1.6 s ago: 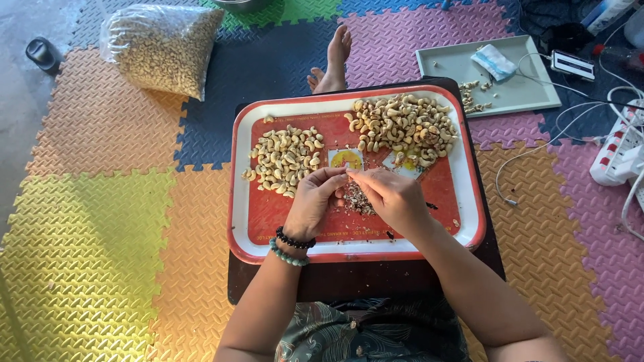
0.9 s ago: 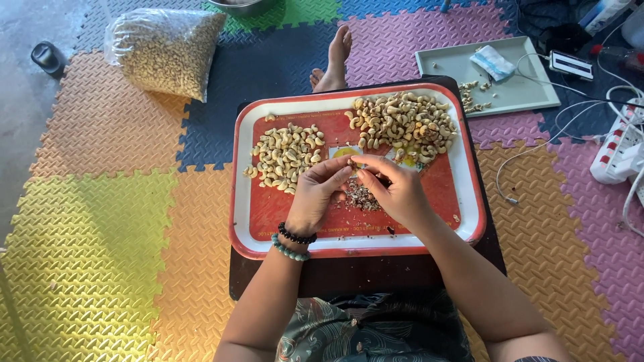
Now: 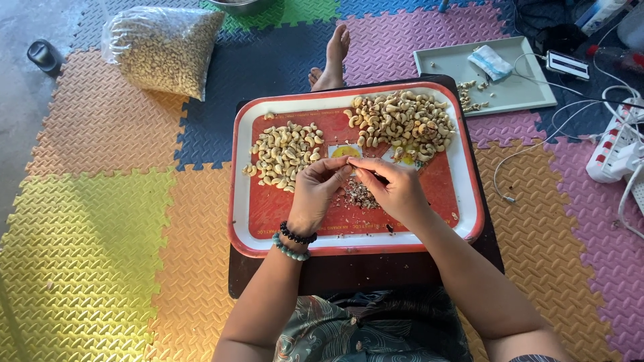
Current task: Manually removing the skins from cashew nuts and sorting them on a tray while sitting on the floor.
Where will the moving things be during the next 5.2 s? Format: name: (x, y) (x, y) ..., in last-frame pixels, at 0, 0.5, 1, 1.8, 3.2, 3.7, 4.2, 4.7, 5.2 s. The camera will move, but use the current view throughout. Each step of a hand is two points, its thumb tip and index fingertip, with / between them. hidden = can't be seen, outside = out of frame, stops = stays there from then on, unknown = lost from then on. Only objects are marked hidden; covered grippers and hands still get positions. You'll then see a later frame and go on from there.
small dark-handled peeling knife: (376, 177) (381, 175) (378, 175) (375, 180) (380, 176) (409, 153) (413, 162) (391, 169) (379, 175)
cashew nut: hidden hidden hidden hidden hidden hidden (391, 154) (348, 159) (351, 161)
left hand: (350, 169)/(348, 163) (351, 167)/(348, 152) (344, 164)/(344, 156) (343, 166)/(344, 160) (350, 170)/(350, 160) (319, 155)/(320, 148) (346, 165)/(344, 169) (345, 164)/(346, 151) (352, 169)/(351, 158)
right hand: (360, 169)/(352, 160) (363, 166)/(354, 155) (360, 168)/(351, 154) (360, 168)/(350, 160) (360, 169)/(353, 162) (398, 141)/(395, 117) (394, 158)/(387, 124) (372, 161)/(364, 136) (360, 163)/(351, 149)

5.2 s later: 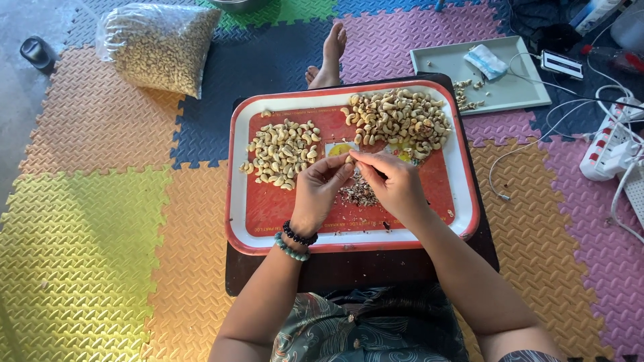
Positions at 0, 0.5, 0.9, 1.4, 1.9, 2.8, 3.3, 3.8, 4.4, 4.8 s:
left hand: (351, 167)/(350, 157) (350, 165)/(350, 157) (351, 165)/(351, 155) (349, 164)/(350, 154) (347, 165)/(347, 148) (349, 168)/(349, 154) (347, 165)/(347, 153) (347, 164)/(347, 152) (343, 159)/(346, 145) (337, 157)/(341, 148)

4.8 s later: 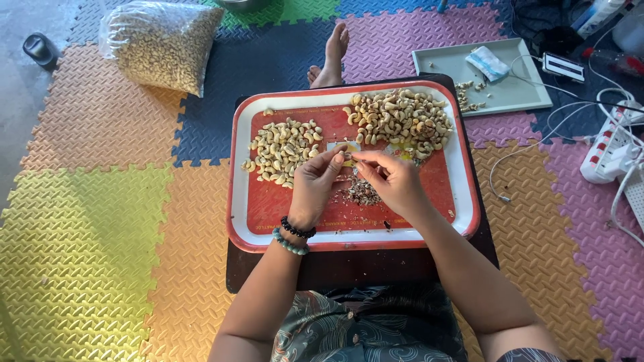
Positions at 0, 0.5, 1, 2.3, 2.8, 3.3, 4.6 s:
right hand: (360, 164)/(353, 154) (358, 171)/(348, 161) (356, 172)/(348, 165) (359, 166)/(349, 149) (353, 174)/(346, 152) (357, 170)/(347, 151) (366, 172)/(371, 151)

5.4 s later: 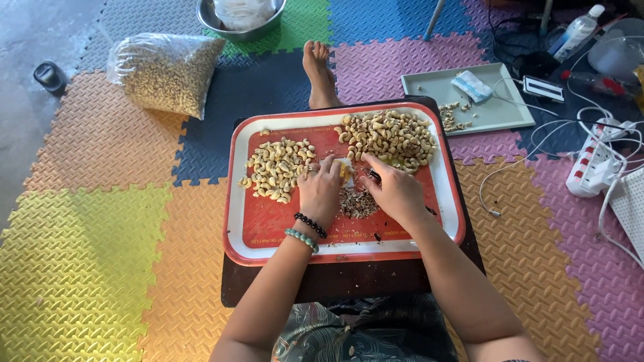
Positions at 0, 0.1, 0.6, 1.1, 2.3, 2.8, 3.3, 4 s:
small dark-handled peeling knife: (377, 178) (380, 175) (407, 164) (379, 178) (371, 180) (378, 175) (392, 170) (402, 158)
left hand: (340, 178)/(337, 167) (332, 185)/(337, 164) (348, 177)/(358, 167) (341, 165)/(343, 158) (343, 172)/(343, 165) (349, 176)/(348, 166) (332, 165)/(341, 163) (344, 180)/(351, 173)
right hand: (364, 180)/(366, 155) (366, 169)/(370, 144) (394, 148)/(425, 117) (362, 169)/(353, 156) (358, 175)/(351, 166) (366, 164)/(359, 151) (381, 160)/(392, 127) (392, 146)/(426, 111)

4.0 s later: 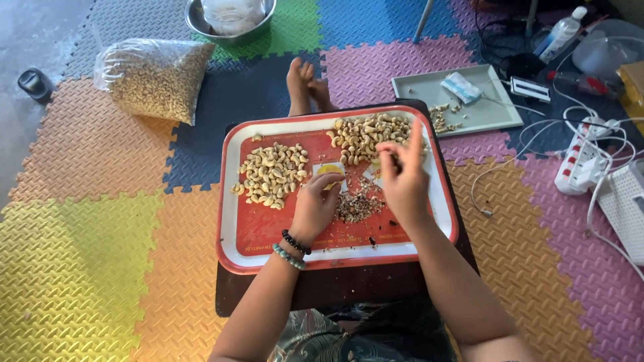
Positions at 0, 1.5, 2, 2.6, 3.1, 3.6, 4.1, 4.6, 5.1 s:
small dark-handled peeling knife: (395, 162) (369, 183) (371, 171) (375, 178) (358, 187) (366, 182) (358, 189) (381, 175) (365, 178)
left hand: (338, 185)/(344, 178) (343, 183)/(345, 173) (330, 176)/(331, 169) (328, 179)/(329, 166) (343, 194)/(344, 183) (331, 177)/(333, 168) stops
right hand: (386, 151)/(418, 115) (349, 186)/(350, 146) (363, 166)/(368, 137) (364, 169)/(366, 138) (356, 189)/(351, 169) (356, 173)/(345, 155) (347, 183)/(337, 168) (369, 161)/(380, 126) (353, 173)/(355, 139)

